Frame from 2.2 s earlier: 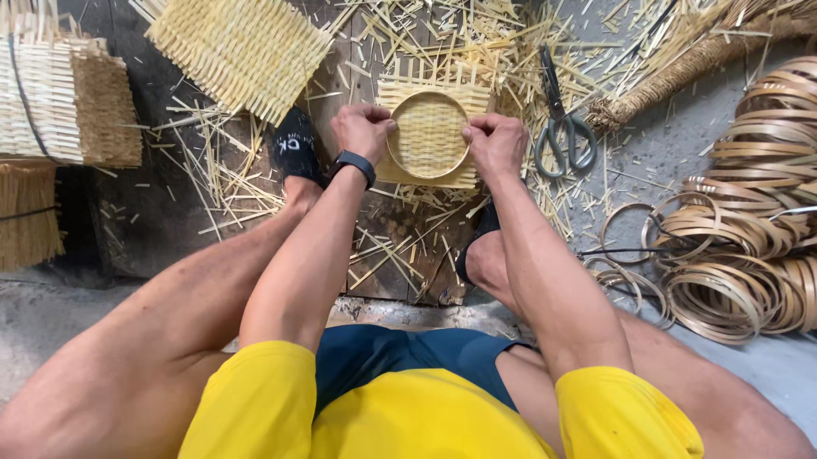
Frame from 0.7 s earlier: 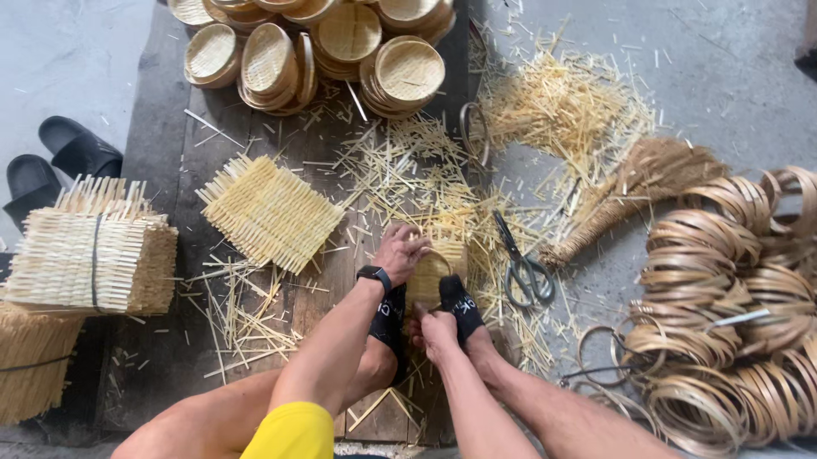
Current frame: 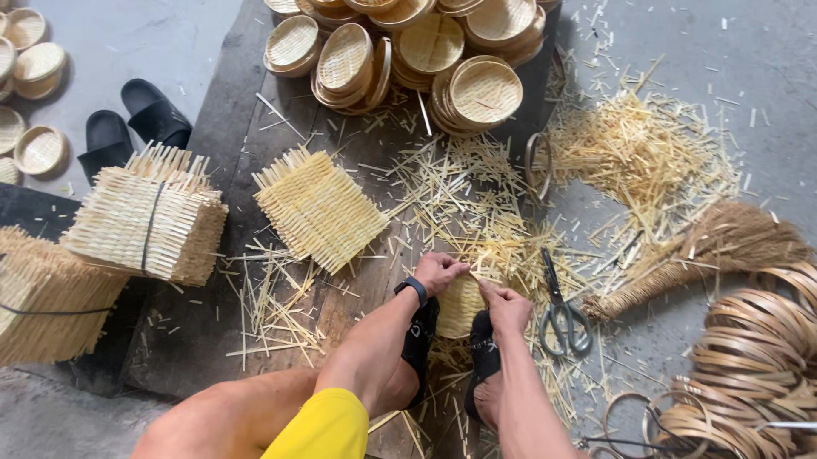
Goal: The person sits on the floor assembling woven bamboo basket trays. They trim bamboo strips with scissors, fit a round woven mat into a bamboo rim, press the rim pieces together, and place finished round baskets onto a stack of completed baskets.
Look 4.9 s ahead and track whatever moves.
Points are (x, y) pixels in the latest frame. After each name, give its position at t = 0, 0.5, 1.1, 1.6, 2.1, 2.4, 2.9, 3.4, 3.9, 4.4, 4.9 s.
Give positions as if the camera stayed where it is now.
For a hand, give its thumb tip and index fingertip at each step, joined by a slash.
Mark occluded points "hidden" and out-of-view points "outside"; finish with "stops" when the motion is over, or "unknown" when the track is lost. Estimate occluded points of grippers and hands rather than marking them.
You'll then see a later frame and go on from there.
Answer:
large metal scissors: (558, 309) (558, 309) (570, 320) (570, 331) (543, 308) (543, 324) (540, 318) (528, 312) stops
round wooden mold with handle: hidden hidden (447, 293) (468, 302) (442, 307) (464, 296) stops
woven bamboo mat: (460, 303) (454, 305) (450, 289) (475, 300) (449, 305) (471, 293) stops
left hand: (473, 264)/(464, 266) (476, 282)/(469, 256) (449, 323)/(444, 292) (471, 328)/(488, 302) (446, 334)/(456, 294) (471, 323)/(468, 286) (478, 323)/(474, 288) (469, 318)/(473, 280) (459, 313)/(491, 291) (462, 332)/(490, 309) (475, 338)/(484, 290)
right hand: (482, 282)/(486, 293) (529, 271)/(534, 273) (549, 341)/(567, 326) (537, 352)/(554, 349) (511, 312)/(524, 329) (523, 338)/(546, 337) (541, 331)/(555, 324) (528, 328)/(547, 322) (527, 328)/(544, 322) (543, 319)/(548, 320) (539, 323)/(547, 323)

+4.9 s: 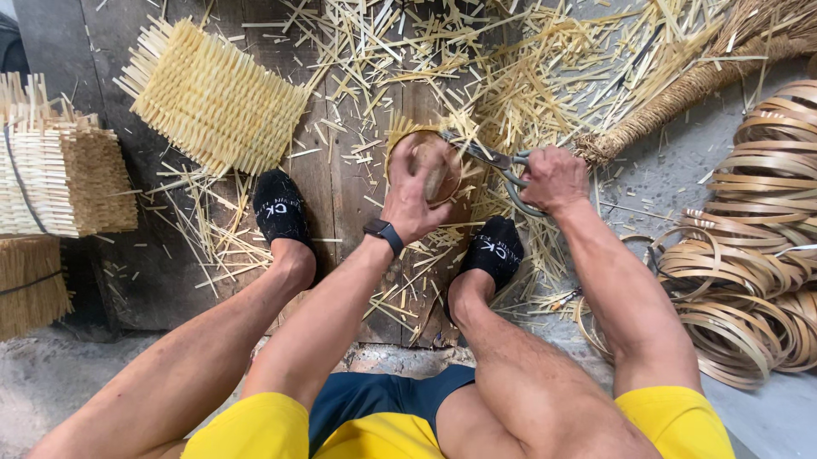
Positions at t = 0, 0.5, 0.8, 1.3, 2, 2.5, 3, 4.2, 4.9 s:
large metal scissors: (500, 164) (505, 165) (498, 164) (497, 163) (553, 153) stops
round wooden mold with handle: (426, 167) (429, 170) (431, 172) (430, 175) (438, 195) (429, 201) (428, 191) (468, 187) (447, 176)
woven bamboo mat: (425, 162) (429, 166) (431, 168) hidden hidden hidden hidden (408, 185) hidden
bamboo rim ring: hidden hidden hidden hidden (441, 190) (432, 199) (428, 190) (408, 185) hidden
left hand: (443, 207)/(440, 149) (420, 198)/(440, 149) (421, 200)/(449, 162) (430, 210)/(456, 195) (435, 160)/(436, 152) (410, 164)/(412, 159) (403, 194)/(407, 194) (397, 138)/(396, 166) (429, 159)/(434, 166)
right hand: (527, 170)/(537, 167) (524, 174)/(540, 167) (521, 171)/(536, 166) (527, 169)/(538, 168) (467, 183)/(475, 166) (461, 195)/(465, 196) (458, 191)/(463, 196) (489, 190)/(474, 184) (475, 177)/(456, 185)

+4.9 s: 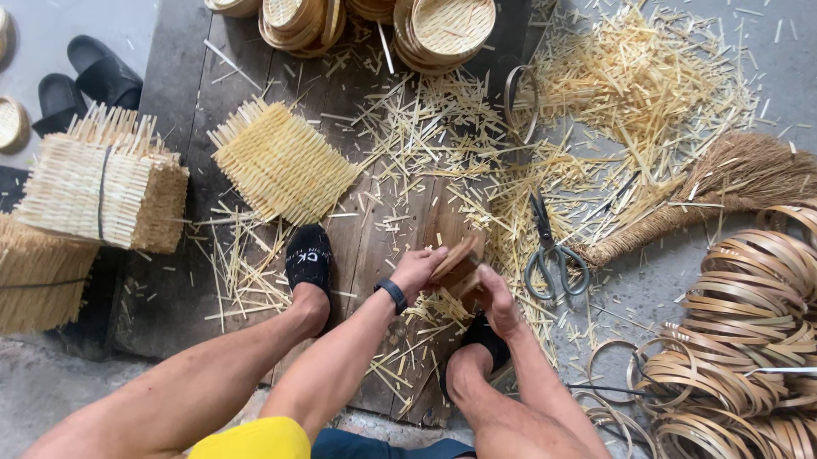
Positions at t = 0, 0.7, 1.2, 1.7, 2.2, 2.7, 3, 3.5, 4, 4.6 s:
round wooden mold with handle: (460, 265) (434, 250) hidden hidden hidden hidden hidden hidden hidden hidden
woven bamboo mat: (286, 163) (285, 155) (434, 255) (434, 260) stops
bamboo rim ring: hidden hidden hidden (613, 376) (618, 386) (562, 340) (503, 290) (487, 359) (504, 331) (489, 348)
left hand: (445, 248)/(447, 255) (315, 210)/(301, 173) (410, 307)/(440, 282) (398, 260)/(393, 253) (381, 260)/(360, 237) (447, 248)/(450, 234) (470, 249)/(475, 257) (453, 243)/(444, 288) (453, 243)/(460, 270) (437, 227)/(412, 260)
right hand: (484, 269)/(466, 274) (463, 268)/(457, 271) (462, 264)/(465, 258) (456, 272)/(462, 265) (569, 372)/(595, 370) (527, 315)/(513, 303) (491, 290)/(514, 265) (459, 301)/(460, 291) (477, 285)/(489, 267) (490, 247)/(493, 286)

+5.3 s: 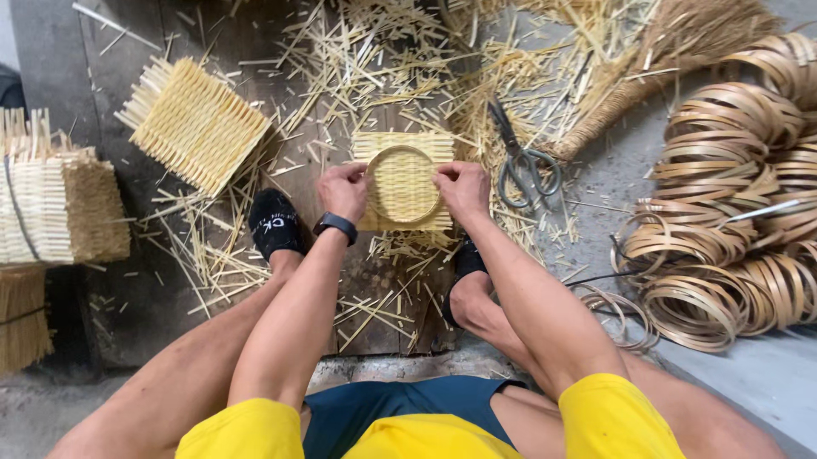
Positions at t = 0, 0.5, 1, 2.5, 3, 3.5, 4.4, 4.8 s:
large metal scissors: (517, 156) (517, 156) (517, 156) (517, 156) (517, 156) (517, 156) (513, 153) (522, 196)
round wooden mold with handle: hidden hidden hidden hidden hidden hidden (409, 182) (404, 162)
woven bamboo mat: (403, 181) (403, 181) (403, 181) (405, 189) (406, 185) (405, 185) (418, 180) (409, 153)
left hand: (363, 177)/(362, 165) (367, 176)/(358, 166) (364, 180)/(359, 173) (415, 145)/(408, 155) (404, 130)/(402, 134) (392, 138)/(382, 159) (409, 214)/(406, 173) (409, 173)/(391, 131)
right hand: (435, 175)/(439, 170) (435, 174)/(437, 168) (435, 175)/(437, 170) (438, 173)/(444, 175) (484, 142)/(487, 144) (662, 206)/(668, 198) (514, 188)/(533, 158) (500, 221)/(523, 220)

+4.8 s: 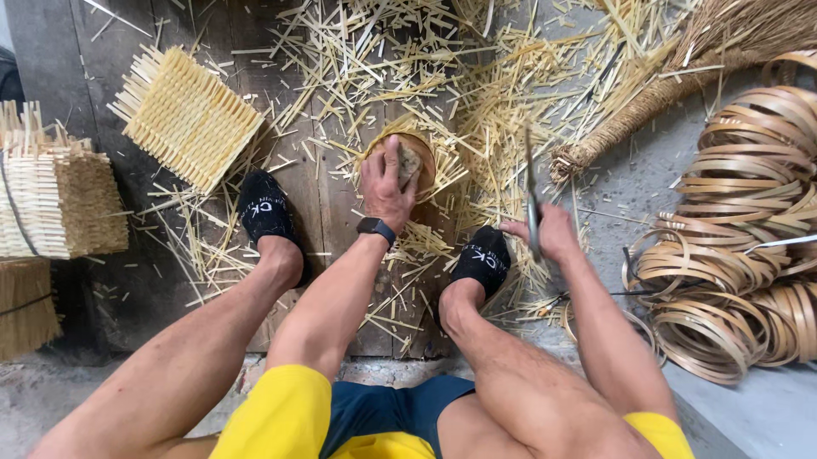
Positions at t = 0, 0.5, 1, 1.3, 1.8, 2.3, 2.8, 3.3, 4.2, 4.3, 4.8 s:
large metal scissors: (531, 204) (478, 204) (492, 189) (480, 178) (485, 179) (482, 177) (481, 179) (469, 177) (475, 184) stops
round wooden mold with handle: (405, 163) (416, 174) (417, 170) (421, 173) (416, 181) (414, 180) (414, 187) stops
woven bamboo mat: (407, 158) (417, 166) (417, 164) (420, 167) (415, 175) (413, 175) (414, 181) hidden hidden hidden hidden
left hand: (412, 173)/(390, 130) (440, 184)/(388, 158) (430, 193)/(395, 149) (419, 199)/(412, 157) (405, 202)/(428, 165) (421, 211)/(433, 177) (426, 212)/(426, 168) (413, 215)/(436, 176) (408, 215)/(439, 189) (408, 216)/(440, 189) (406, 219)/(436, 195)
right hand: (507, 226)/(532, 226) (487, 221)/(508, 216) (501, 191)/(521, 189) (493, 186)/(513, 180) (505, 189)/(517, 179) (502, 193)/(521, 178) (497, 199)/(517, 180) (492, 201)/(511, 183) (486, 204)/(510, 182) (491, 200)/(510, 188) (500, 195)/(516, 189)

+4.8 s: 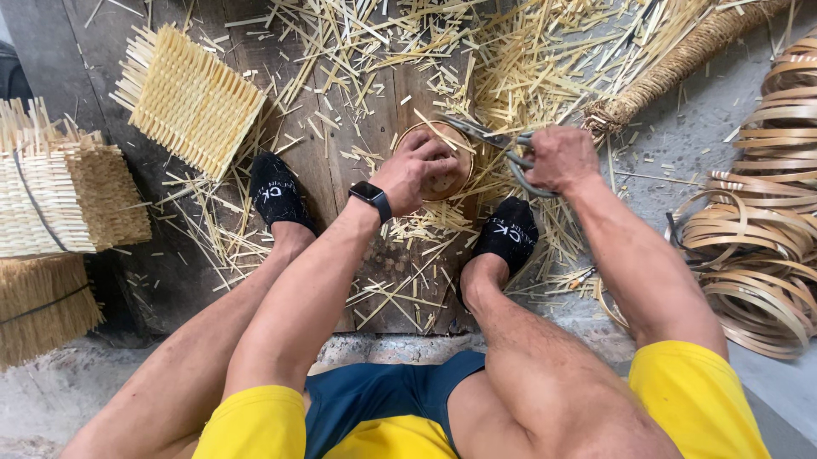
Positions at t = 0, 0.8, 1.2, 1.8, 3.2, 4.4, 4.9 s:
large metal scissors: (500, 143) (556, 116) stops
round wooden mold with handle: (434, 161) (449, 179) (451, 173) (444, 172) (507, 144) (425, 145) (416, 145)
bamboo rim ring: hidden (450, 175) (450, 175) (444, 170) (380, 103) hidden hidden
woven bamboo mat: (193, 101) (193, 101) (193, 101) (193, 101) (193, 101) (184, 76) (279, 62)
left hand: (425, 191)/(457, 163) (429, 152)/(421, 140) (427, 146)/(422, 141) (417, 178)/(426, 181) (352, 40)/(358, 63) (229, 118)/(219, 102) (296, 108)/(304, 114)
right hand: (529, 158)/(546, 150) (474, 156)/(477, 152) (480, 159)/(479, 159) (475, 179)/(479, 183) (536, 154)/(507, 158) (450, 158)/(446, 141) (466, 132)/(466, 122)

